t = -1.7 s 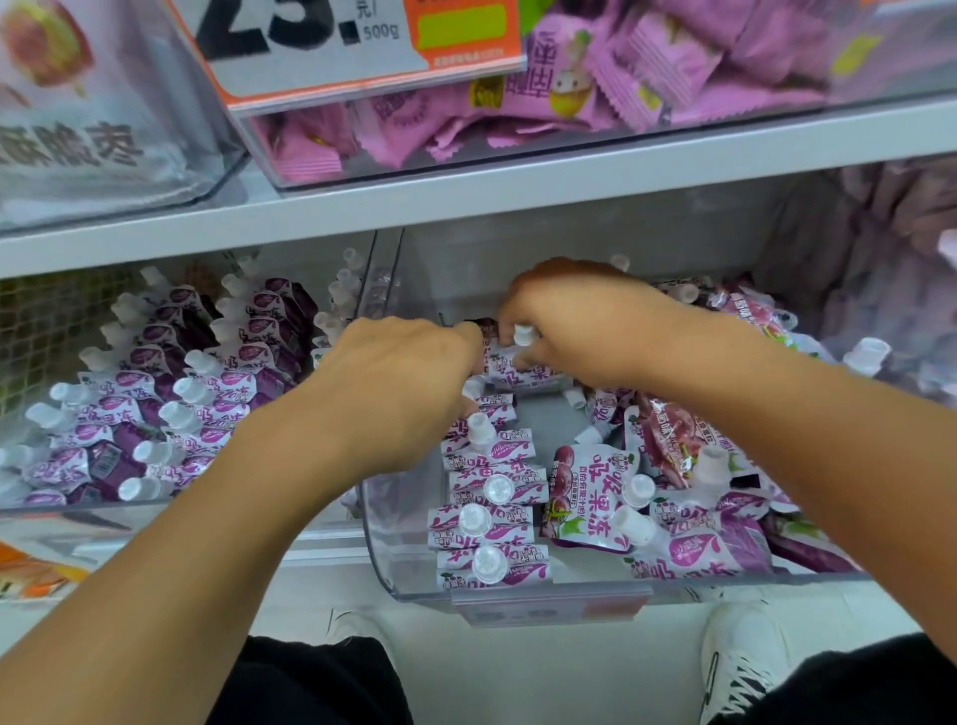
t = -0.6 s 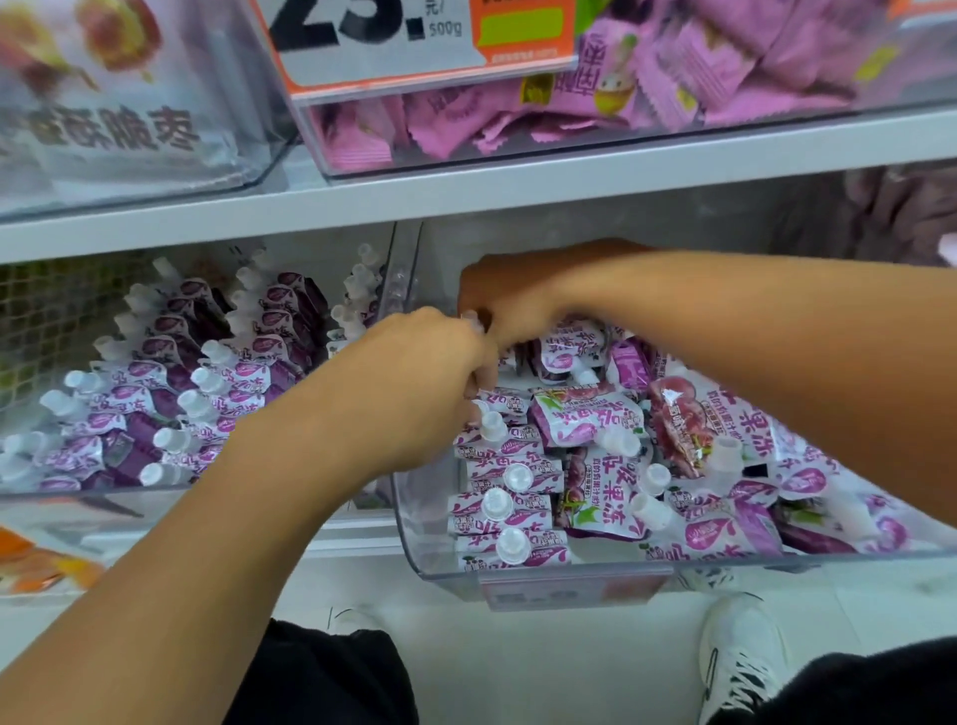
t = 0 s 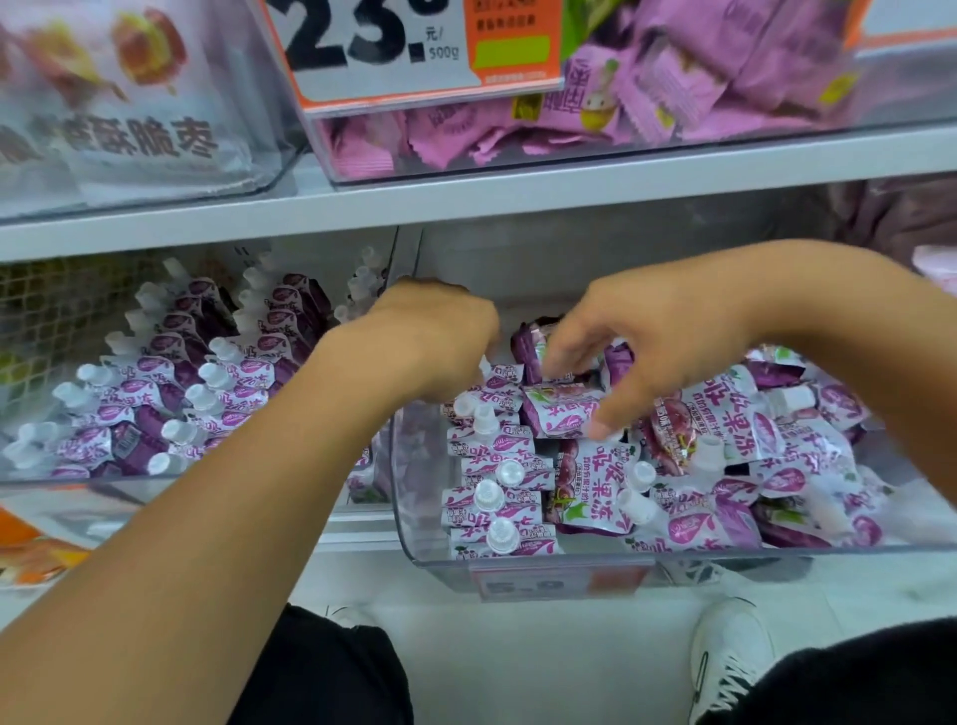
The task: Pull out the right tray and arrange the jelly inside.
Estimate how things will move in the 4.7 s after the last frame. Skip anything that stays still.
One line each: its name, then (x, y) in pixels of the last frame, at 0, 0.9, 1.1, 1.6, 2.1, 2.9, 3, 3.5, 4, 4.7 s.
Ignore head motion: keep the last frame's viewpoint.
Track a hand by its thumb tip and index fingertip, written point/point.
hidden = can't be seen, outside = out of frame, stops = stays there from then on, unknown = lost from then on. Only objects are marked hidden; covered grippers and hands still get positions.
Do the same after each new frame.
grape jelly pouch: (564, 410) (494, 353) (500, 353) (504, 353) (489, 353) stops
grape jelly pouch: (538, 347) (538, 347) (538, 347) (545, 360) (517, 319) (512, 325) (510, 324) (504, 328) (483, 333) (483, 333)
grape jelly pouch: hidden hidden hidden hidden (551, 361) (531, 365) (532, 367) (550, 342) (518, 305) (499, 314)
left hand: (475, 364)/(476, 357) (480, 359)/(478, 345) (495, 339)/(481, 306) (483, 331)/(461, 335) (462, 321)/(458, 323) (475, 321)/(457, 330) (476, 322)/(461, 329) (465, 323)/(462, 334) (468, 314)/(477, 306) (446, 311)/(472, 291)
right hand: (584, 444)/(538, 381) (493, 344)/(480, 332) (532, 368)/(490, 313) (549, 400)/(566, 366) (511, 286)/(482, 279) (542, 426)/(562, 356) (540, 423)/(561, 369) (549, 331)/(572, 329) (498, 289)/(487, 260) (489, 296)/(493, 291)

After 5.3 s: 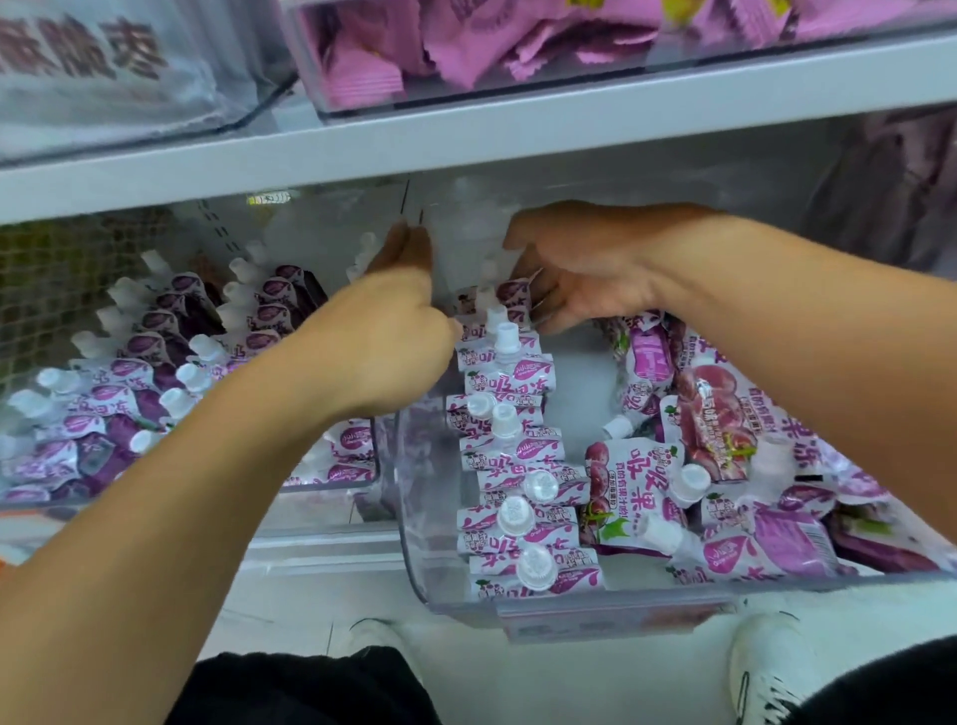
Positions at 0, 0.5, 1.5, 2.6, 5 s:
grape jelly pouch: (495, 296) (465, 303) (481, 306) (482, 293) (482, 293)
left hand: (452, 310)/(430, 216) (429, 304)/(422, 213) (496, 333)/(496, 290) (450, 269)/(495, 242) unknown
right hand: (500, 264)/(493, 282) (488, 284)/(484, 296) (510, 340)/(500, 371) (485, 290)/(423, 359) unknown

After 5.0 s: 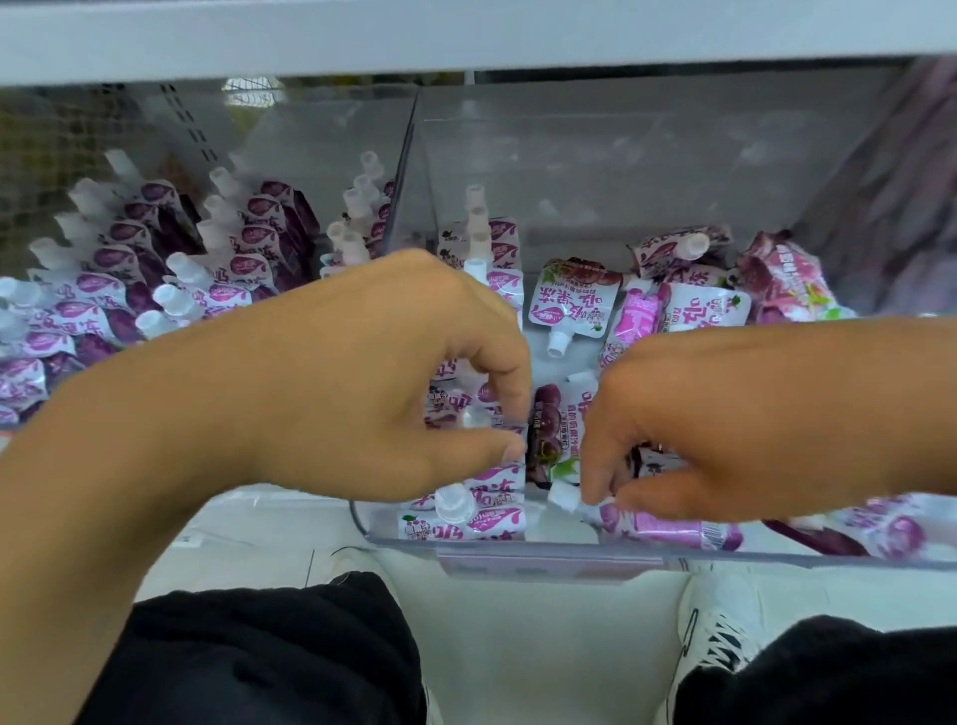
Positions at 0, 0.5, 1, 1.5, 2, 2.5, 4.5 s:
grape jelly pouch: hidden hidden (685, 375) (572, 410) (533, 365) (542, 371) (632, 479)
grape jelly pouch: (556, 431) (556, 431) (556, 431) (556, 431) (556, 431) (598, 486) (634, 525)
grape jelly pouch: hidden (679, 502) (763, 525) stops

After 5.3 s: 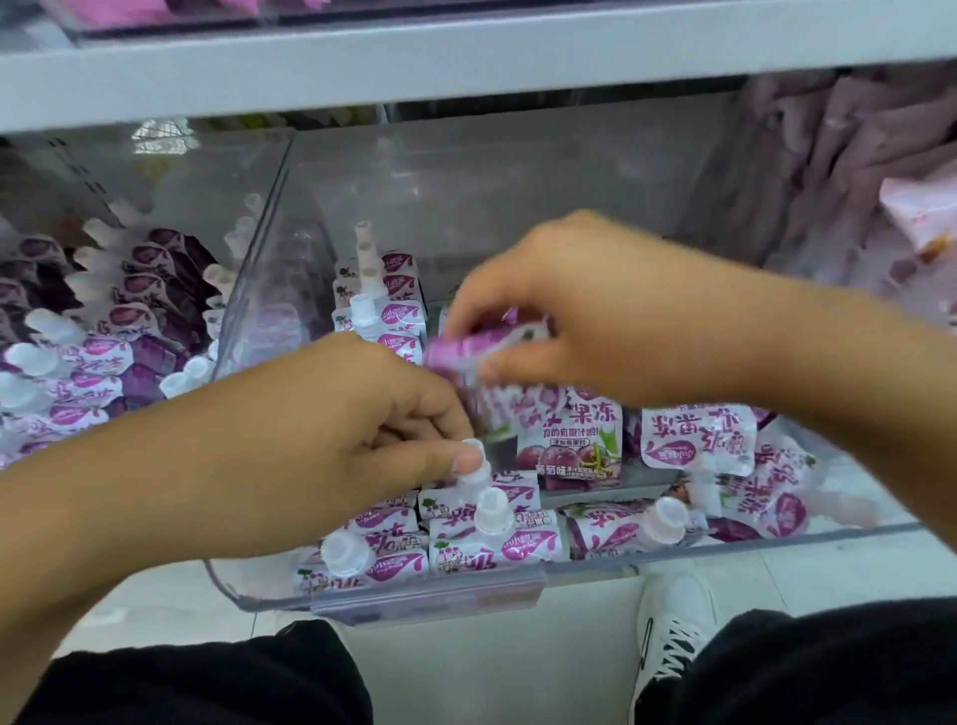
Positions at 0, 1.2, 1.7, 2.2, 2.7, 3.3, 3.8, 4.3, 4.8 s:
grape jelly pouch: (487, 374) (479, 448) (501, 452) (477, 456) stops
grape jelly pouch: hidden hidden (511, 361) (473, 399) (482, 410) (478, 416) stops
grape jelly pouch: (570, 435) (570, 435) (570, 435) (570, 435) (572, 430) (496, 358) (497, 374) (485, 369) (469, 373)
grape jelly pouch: (462, 314) (462, 314) (462, 314) (462, 314) (462, 314) (467, 317) (469, 319) (480, 294) (485, 300)
left hand: (502, 471)/(492, 478) (491, 419)/(484, 422) (517, 446)/(502, 440) (443, 377)/(416, 365) (482, 396)/(446, 408) (483, 395)/(457, 402) (469, 381)/(472, 368) (483, 359)/(492, 351) (444, 349)/(433, 365)
right hand: (463, 372)/(439, 353) (516, 406)/(471, 397) (503, 395)/(495, 358) (480, 393)/(485, 379) (591, 463)/(529, 369) (475, 325)/(487, 328) (502, 314)/(434, 323) (472, 264)/(477, 258) (498, 274)/(501, 280)

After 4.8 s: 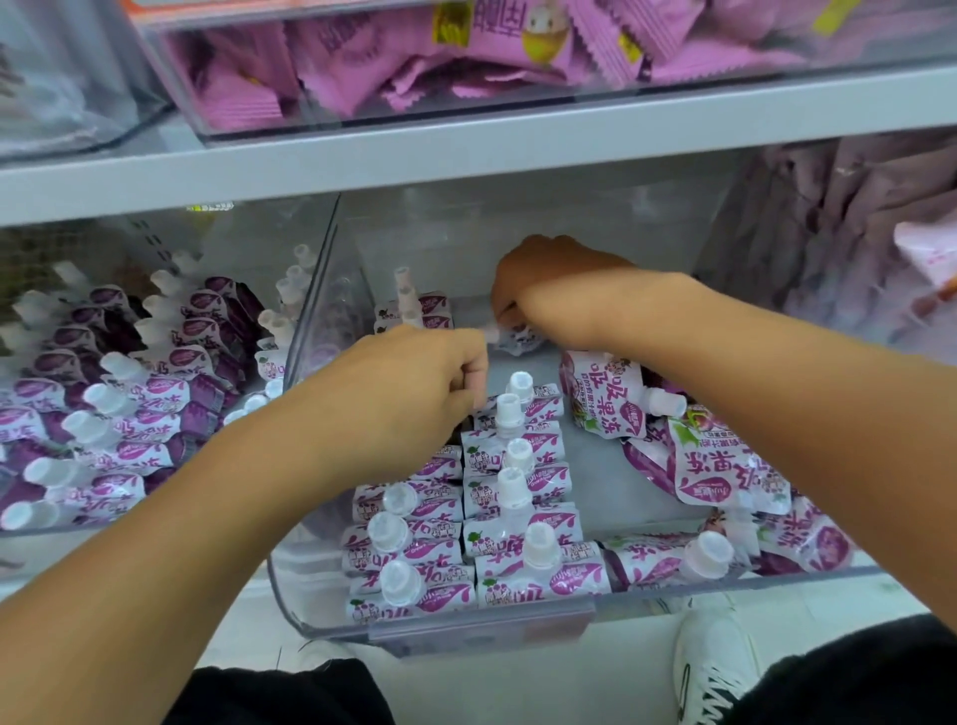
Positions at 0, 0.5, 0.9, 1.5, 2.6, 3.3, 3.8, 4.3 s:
grape jelly pouch: (516, 338) (502, 361) (507, 367) (518, 375) (513, 373) (514, 375) (501, 375) (501, 375)
grape jelly pouch: (604, 393) (604, 393) (604, 393) (616, 419) (605, 359) (494, 327) (503, 342) (492, 318)
grape jelly pouch: (595, 303) (595, 303) (595, 303) (595, 303) (595, 303) (564, 326) (549, 336) (582, 312)
left hand: (482, 385)/(473, 400) (477, 378)/(452, 322) (499, 369)/(498, 333) (541, 366)/(484, 378) (512, 365)/(479, 374) (520, 369)/(463, 380) (479, 315)/(469, 324) (454, 320)/(451, 305)
right hand: (528, 314)/(532, 320) (514, 329)/(524, 342) (573, 438)/(493, 340) (564, 424)/(496, 357) (613, 340)/(563, 301) (459, 290)/(453, 276) (561, 387)/(516, 332) (560, 291)/(589, 293)

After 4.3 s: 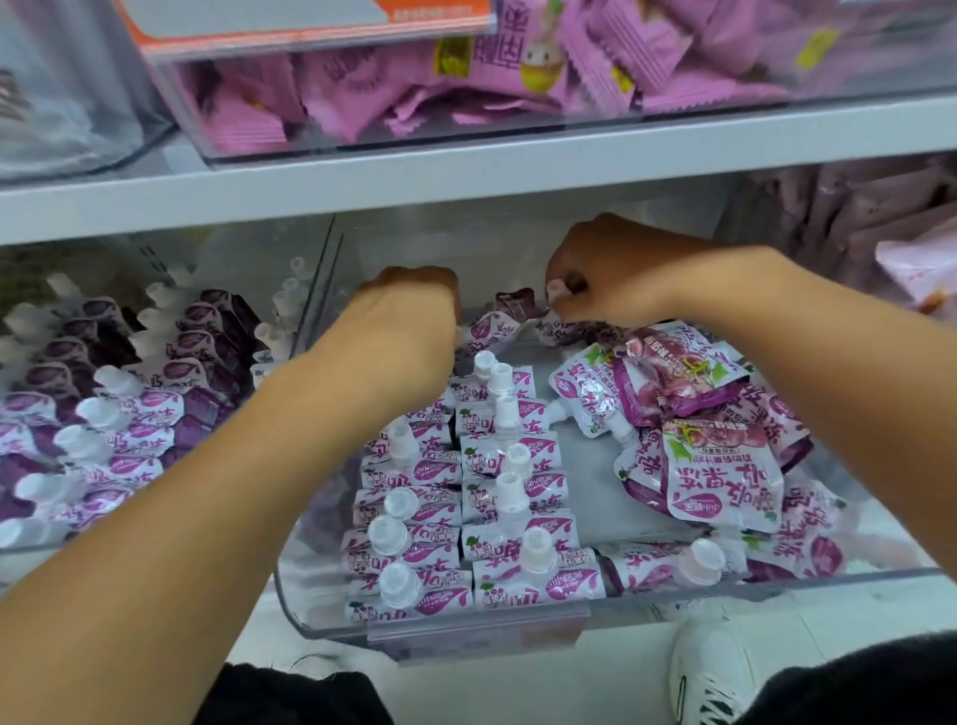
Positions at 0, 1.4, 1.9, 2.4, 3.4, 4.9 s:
grape jelly pouch: (487, 332) (500, 355) (512, 359) (495, 358) stops
grape jelly pouch: (576, 326) (573, 304) (539, 321) (539, 321) (539, 321) (493, 327)
grape jelly pouch: (591, 389) (591, 389) (592, 344) (575, 339) (491, 304) (490, 303)
left hand: (450, 334)/(447, 319) (519, 316)/(501, 330) (507, 298)/(502, 323) (513, 298)/(513, 321) (476, 312)/(471, 300) (475, 336)/(482, 270)
right hand: (554, 305)/(582, 307) (591, 284)/(598, 286) (562, 318)/(581, 291) (528, 320)/(553, 341) (509, 302)/(487, 290) (514, 225)/(460, 304)

